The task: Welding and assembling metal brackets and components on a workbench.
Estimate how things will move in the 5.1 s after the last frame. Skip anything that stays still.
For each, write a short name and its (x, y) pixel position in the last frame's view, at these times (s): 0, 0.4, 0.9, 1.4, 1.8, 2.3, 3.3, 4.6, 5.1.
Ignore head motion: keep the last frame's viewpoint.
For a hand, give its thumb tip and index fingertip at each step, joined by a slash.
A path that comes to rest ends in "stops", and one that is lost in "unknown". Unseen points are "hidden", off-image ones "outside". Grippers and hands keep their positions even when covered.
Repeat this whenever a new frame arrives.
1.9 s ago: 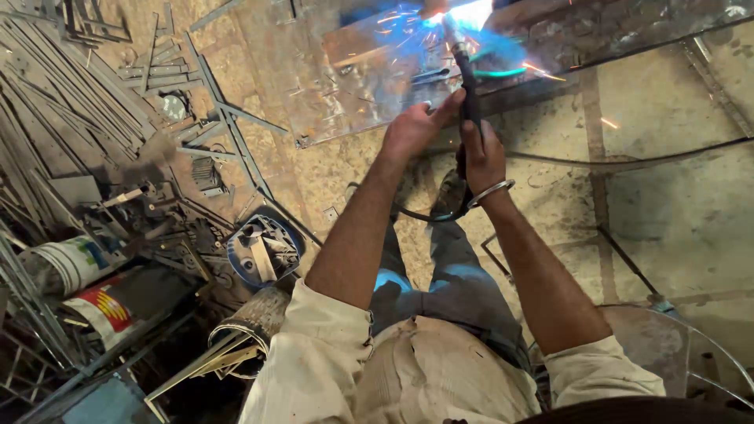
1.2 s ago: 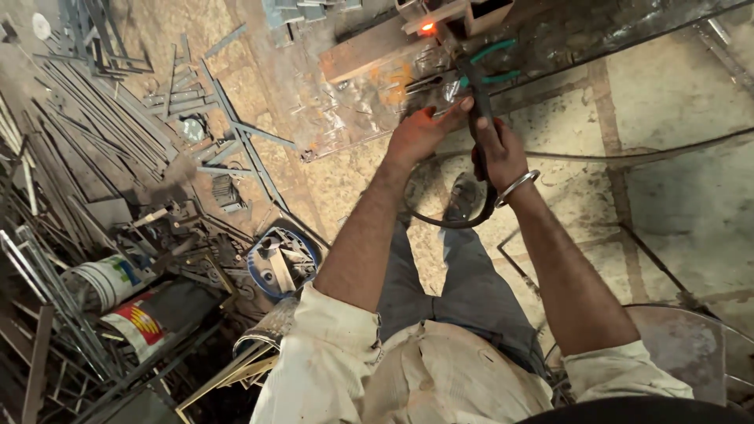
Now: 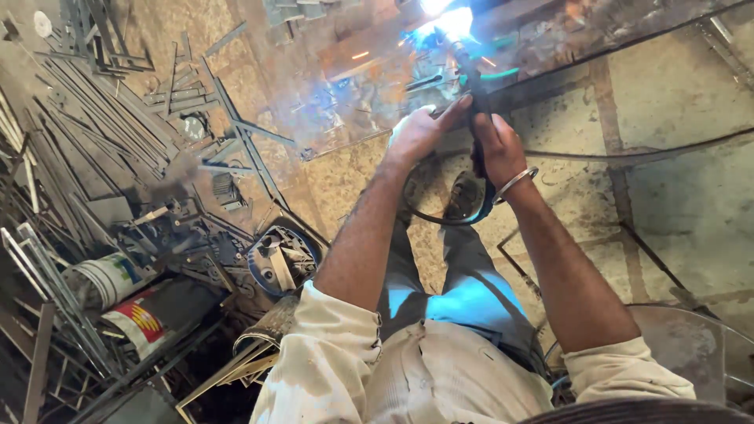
black welding torch: (476, 88) (477, 88) (484, 92) (499, 87) (500, 88) (499, 88) (496, 94) (546, 132) outside
left hand: (464, 105)/(436, 121) (464, 103)/(441, 130) (445, 119)/(420, 112) (348, 252)/(329, 242) (338, 262)/(322, 255) (349, 263)/(331, 251) (346, 271)/(331, 260) (350, 260)/(334, 248) (349, 202)/(338, 188)
right hand: (481, 113)/(476, 132) (481, 110)/(476, 134) (495, 107)/(487, 124) (507, 95)/(501, 119) (508, 92)/(502, 116) (506, 95)/(501, 118) (503, 104)/(498, 127) (568, 150)/(550, 162) unknown

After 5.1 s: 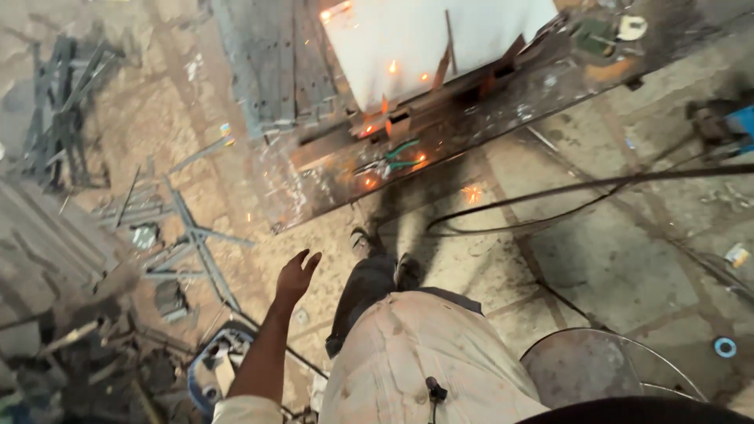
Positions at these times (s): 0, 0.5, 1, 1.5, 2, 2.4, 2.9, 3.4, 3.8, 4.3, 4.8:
black welding torch: (585, 165) (732, 153) (691, 149) (690, 128) (680, 132) (687, 137) (733, 67) outside outside stops
clamp screw with T-handle: (449, 45) (449, 45) (449, 45) (449, 45) (449, 45) (449, 45) (449, 45) (449, 45) (449, 45) (483, 39) (490, 44)
left hand: (320, 255)/(307, 250) (366, 218)/(363, 207) (410, 202)/(399, 201) (433, 242)/(412, 247) (449, 241)/(428, 245) (427, 281)/(416, 285) (445, 240)/(425, 248) (452, 244)/(434, 253) (393, 149)/(369, 151) (371, 104)/(365, 112) (366, 107)/(360, 115)

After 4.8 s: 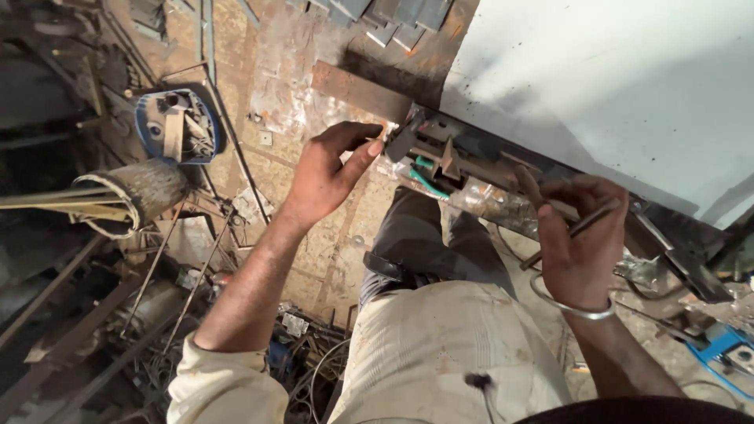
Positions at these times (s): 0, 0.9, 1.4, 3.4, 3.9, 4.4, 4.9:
welded steel bracket with two prongs: (518, 153) (518, 153) (518, 153) (518, 153) (518, 153) (498, 164) (506, 157)
clamp screw with T-handle: (569, 233) (565, 230) (498, 243) stops
left hand: (383, 150)/(379, 135) (403, 145)/(383, 141) (398, 151)/(382, 139) (301, 126)/(301, 138) (299, 133)/(306, 126) (461, 145)/(464, 125) (486, 144)/(478, 136)
right hand: (546, 209)/(576, 186) (556, 278)/(543, 266) (510, 264)/(527, 237) unknown

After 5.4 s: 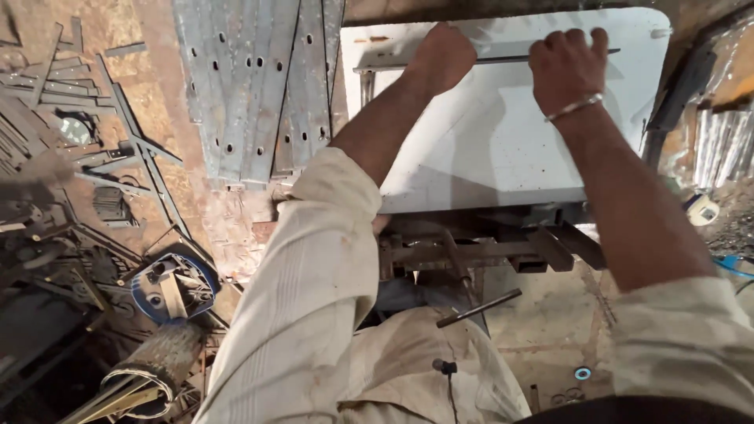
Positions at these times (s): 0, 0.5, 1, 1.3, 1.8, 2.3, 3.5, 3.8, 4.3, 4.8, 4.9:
welded steel bracket with two prongs: (492, 60) (486, 58) (482, 58) (482, 59) (482, 63) (486, 114) outside outside outside outside outside
left hand: (451, 63)/(449, 69) (366, 149)/(341, 168) (364, 154)/(339, 169) (363, 156)/(344, 165) (369, 152)/(355, 154) (378, 132)/(359, 139) (281, 294)/(285, 288) (280, 288)/(285, 283) (287, 283)/(293, 279) stops
right hand: (542, 68)/(547, 64) (579, 153)/(598, 140) (575, 144)/(583, 144) (576, 144)/(584, 144) (585, 142)/(600, 145) (649, 124)/(652, 118) outside outside outside outside outside

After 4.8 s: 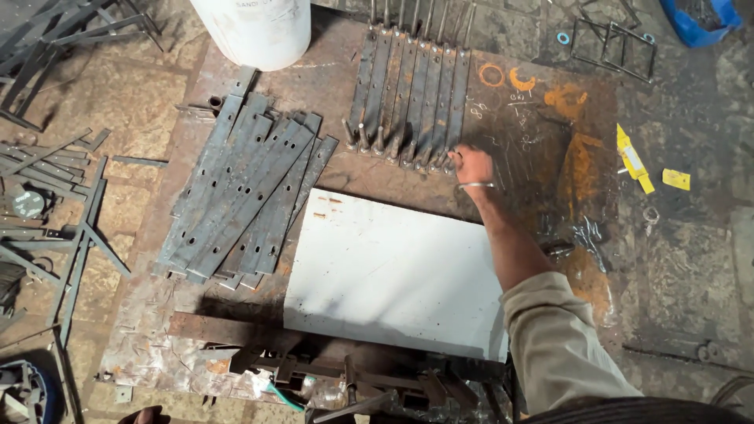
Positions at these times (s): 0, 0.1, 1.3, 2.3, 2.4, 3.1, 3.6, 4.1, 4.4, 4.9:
welded steel bracket with two prongs: (458, 101) (457, 101) (437, 118) (437, 118) (437, 118) (437, 118) (437, 118) hidden hidden hidden
flat steel bar with slotted holes: hidden hidden hidden hidden hidden (392, 411) outside (415, 417) (352, 337) (330, 334)
left hand: (152, 395)/(160, 397) (151, 396)/(160, 399) (202, 255)/(199, 246) (212, 274)/(203, 268) (214, 273)/(212, 267) outside outside outside (234, 333)/(229, 321) (246, 317)/(249, 311)
right hand: (450, 151)/(457, 151) (450, 155)/(458, 154) outside outside outside (550, 360)/(505, 332) (560, 401)/(559, 394) (552, 391)/(548, 393) (471, 338)/(468, 332) (422, 345)/(426, 345)

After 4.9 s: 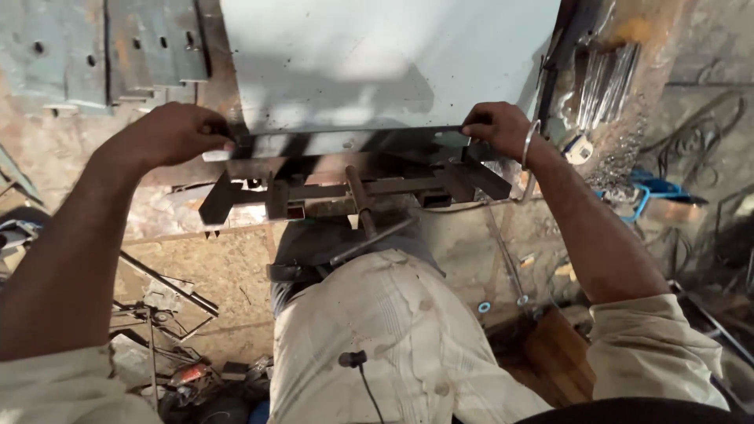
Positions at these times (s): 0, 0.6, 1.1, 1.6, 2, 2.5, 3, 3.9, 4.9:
flat steel bar with slotted holes: (348, 141) (356, 148) (357, 150) (358, 152) (367, 154) (381, 153) (376, 146) (368, 152) (375, 139)
clamp screw with T-handle: (373, 241) (373, 241) (373, 241) (373, 241) (373, 241) (373, 241) (373, 241) (373, 241) (380, 265)
left hand: (230, 144)/(230, 134) (252, 153)/(249, 145) (255, 155)/(256, 142) (236, 161)/(249, 156) (313, 155)/(305, 161) (331, 153)/(339, 141) (338, 147)/(345, 140) (337, 153)/(345, 149) (336, 135)/(351, 137)
right hand: (465, 130)/(468, 129) (467, 136)/(471, 132) (464, 140)/(474, 136) (471, 143)/(473, 137) (589, 139)/(581, 140) (387, 221)/(404, 203) (358, 191)/(403, 189) (338, 178)/(380, 167) (348, 259)/(399, 227)

